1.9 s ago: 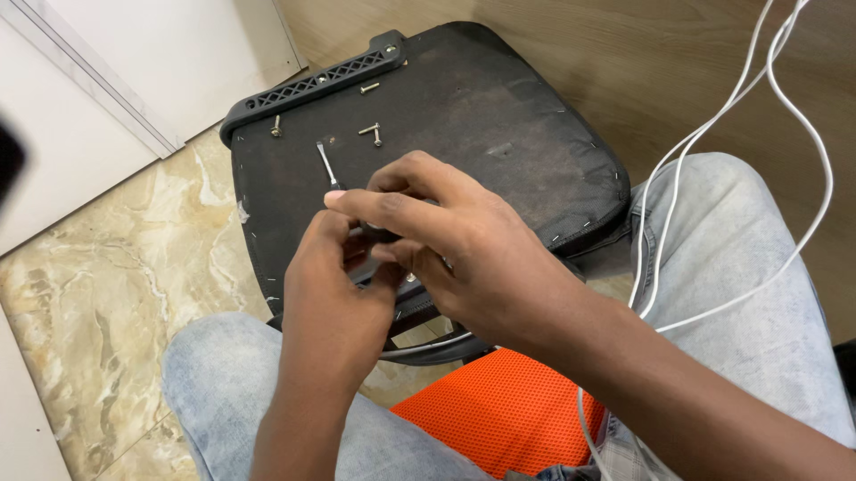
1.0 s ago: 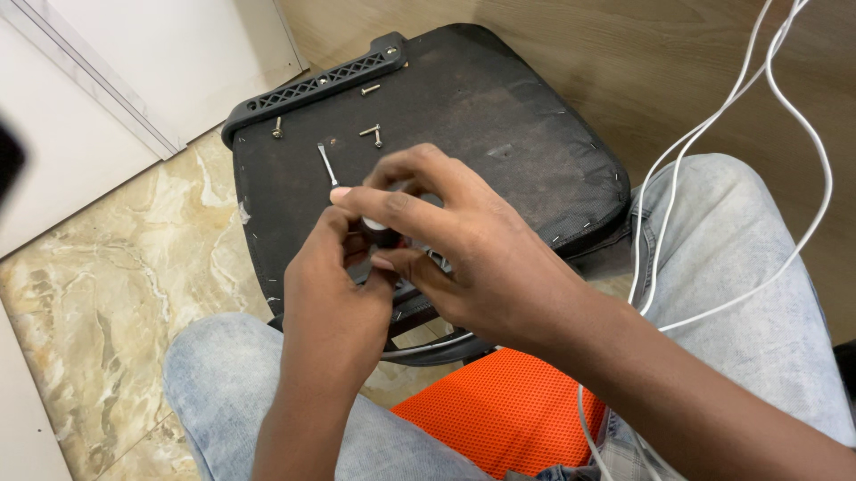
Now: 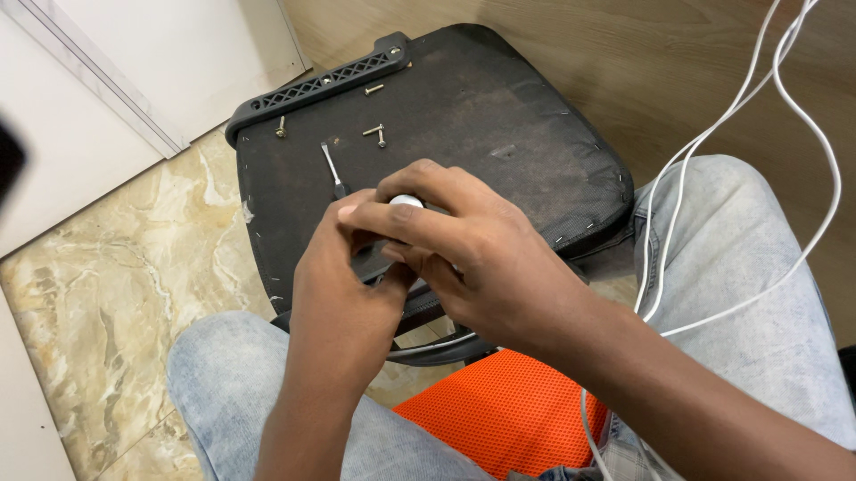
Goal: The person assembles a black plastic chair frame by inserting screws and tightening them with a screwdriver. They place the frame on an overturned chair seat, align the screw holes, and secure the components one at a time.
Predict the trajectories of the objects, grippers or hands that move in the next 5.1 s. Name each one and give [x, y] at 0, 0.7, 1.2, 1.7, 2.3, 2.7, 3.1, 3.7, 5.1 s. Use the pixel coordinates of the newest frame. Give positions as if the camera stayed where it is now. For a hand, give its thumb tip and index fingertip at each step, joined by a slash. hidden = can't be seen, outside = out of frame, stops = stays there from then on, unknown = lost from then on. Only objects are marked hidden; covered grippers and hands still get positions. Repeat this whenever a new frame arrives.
red and black screwdriver: [404, 220] [404, 218] [400, 222] [409, 219] [393, 238] [401, 224] [400, 219] [408, 221] [450, 201]
left hand: [420, 252]/[392, 192] [411, 256]/[388, 207] [412, 256]/[384, 201] [412, 259]/[365, 172] [407, 253]/[379, 200] [410, 246]/[387, 202] [408, 253]/[393, 208] [411, 249]/[386, 215] [408, 271]/[408, 268]
right hand: [400, 251]/[339, 208] [411, 246]/[342, 201] [411, 248]/[338, 204] [410, 253]/[344, 204] [402, 261]/[338, 186] [418, 244]/[346, 177] [416, 238]/[341, 180] [412, 259]/[347, 195] [451, 186]/[456, 129]

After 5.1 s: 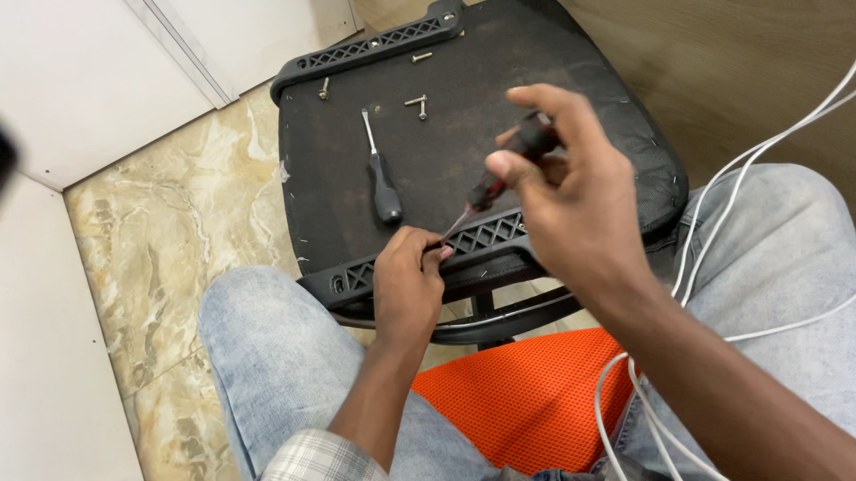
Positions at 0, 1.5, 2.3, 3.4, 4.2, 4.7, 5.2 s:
red and black screwdriver: [498, 178] [538, 179] stops
black flathead screwdriver: [379, 167] [379, 167] [423, 166] [457, 171] [451, 167] stops
left hand: [442, 247]/[442, 244] [468, 277]/[422, 242] [457, 261]/[435, 246] [453, 252]/[446, 238] [453, 252]/[448, 245] [447, 251]/[445, 245] [467, 281]/[434, 240]
right hand: [501, 162]/[513, 101] [445, 208]/[439, 184] [445, 167]/[462, 137] [463, 143]/[445, 90] [461, 147]/[437, 77] [447, 150]/[419, 91] [458, 154]/[430, 86]

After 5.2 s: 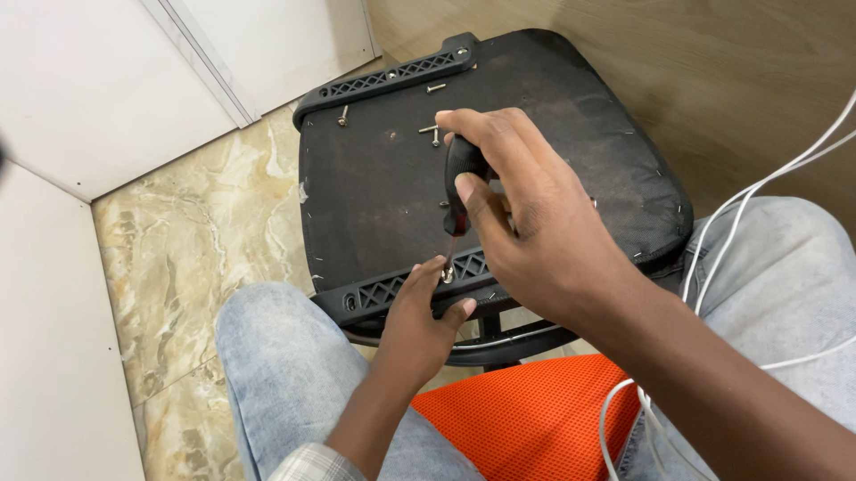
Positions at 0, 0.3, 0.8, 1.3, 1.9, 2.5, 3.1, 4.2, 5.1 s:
left hand: [472, 303]/[441, 261] [471, 311]/[437, 259] [468, 298]/[430, 264] [459, 288]/[434, 261] [442, 273]/[433, 268] [445, 274]/[440, 264] [440, 275]/[438, 262] [452, 283]/[441, 276] [452, 279]/[447, 270]
right hand: [468, 186]/[444, 124] [443, 188]/[433, 124] [455, 196]/[450, 121] [470, 210]/[428, 140] [460, 194]/[426, 132] [440, 170]/[431, 124] [456, 169]/[442, 107] [453, 167]/[446, 132] [455, 159]/[448, 108]

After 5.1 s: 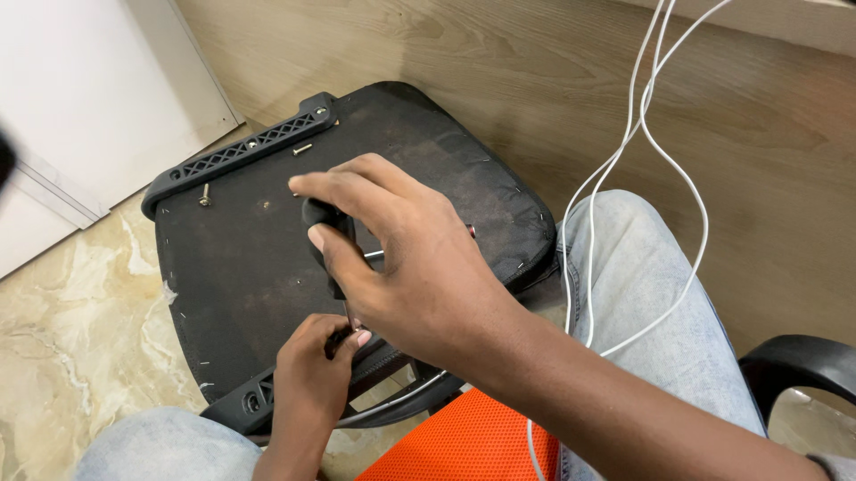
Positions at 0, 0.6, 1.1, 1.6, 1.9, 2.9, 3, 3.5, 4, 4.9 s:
black flathead screwdriver: [334, 271] [316, 240] [327, 252] [307, 253] [309, 261] [326, 261] [327, 294] [348, 231] [420, 275] hidden
black plastic lattice armrest: [369, 345] [264, 396] [365, 353] [271, 396] [270, 398] [367, 348] [363, 355] [370, 330] [364, 332] [353, 330]
left hand: [363, 335]/[356, 327] [352, 335]/[351, 334] [355, 338]/[350, 330] [360, 344]/[360, 340] [359, 343]/[359, 347] [360, 336]/[352, 335] [360, 335]/[351, 337] [362, 332]/[358, 331] [364, 332]/[359, 322] [296, 320]/[311, 321]
right hand: [309, 239]/[293, 191] [293, 261]/[281, 210] [285, 266]/[283, 223] [275, 278]/[267, 218] [269, 280]/[268, 217] [296, 259]/[274, 209] [297, 259]/[259, 210] [351, 203]/[342, 124] [427, 177]/[434, 140] [402, 368]/[368, 283]

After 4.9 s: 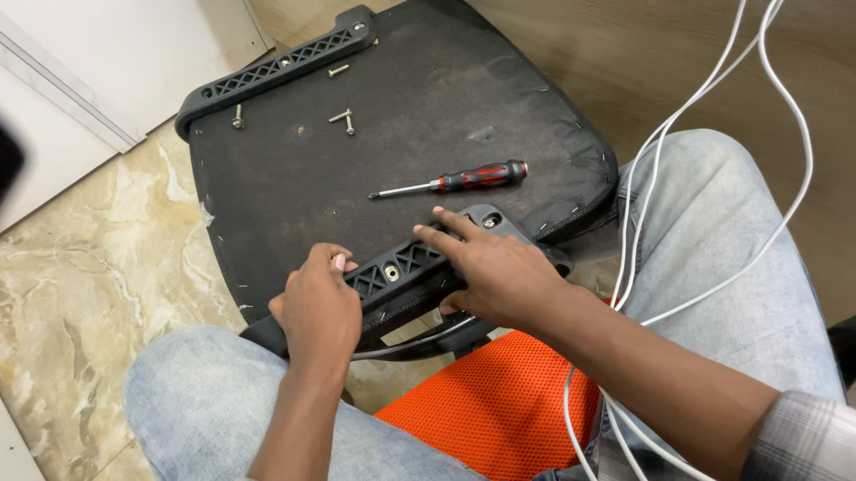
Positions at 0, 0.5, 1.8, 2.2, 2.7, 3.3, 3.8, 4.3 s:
black plastic lattice armrest: [395, 274] [398, 275] [399, 277] [401, 273] [410, 276] stops
left hand: [336, 261]/[351, 263] [336, 259]/[350, 262] [392, 258]/[392, 251] [390, 266]/[393, 254] [406, 275]/[411, 260] [407, 277]/[407, 259] [410, 275]/[416, 269] [400, 275]/[404, 258]

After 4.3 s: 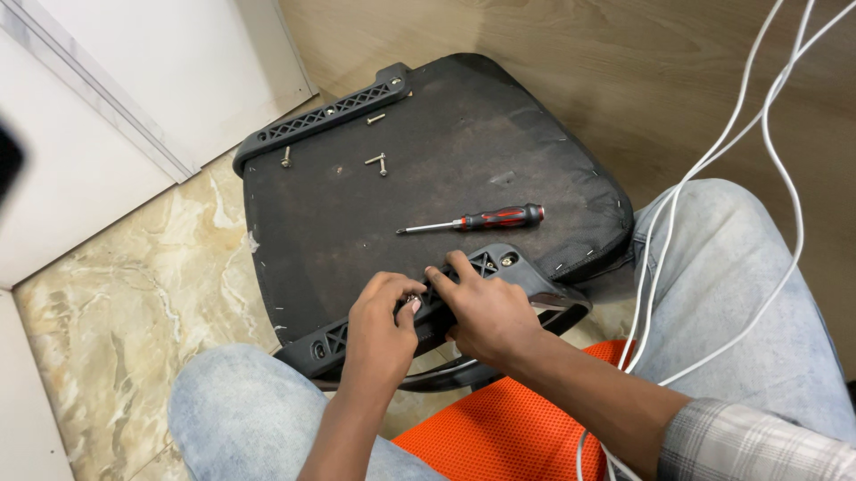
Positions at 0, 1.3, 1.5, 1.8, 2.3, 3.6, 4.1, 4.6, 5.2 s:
black flathead screwdriver: hidden hidden hidden hidden hidden hidden hidden [451, 236] [422, 220]
left hand: [416, 302]/[421, 286] [427, 316]/[425, 298] [426, 306]/[410, 306] [417, 300]/[418, 297] [419, 298]/[419, 294] [425, 300]/[418, 282] [432, 351]/[392, 293] [432, 337]/[398, 283] [413, 306]/[409, 292]
right hand: [453, 341]/[431, 271] [457, 339]/[430, 272] [458, 341]/[431, 272] [456, 340]/[431, 273] [454, 344]/[431, 275] [453, 343]/[433, 272] [453, 337]/[431, 270] [427, 214]/[418, 172] [400, 197]/[410, 154]

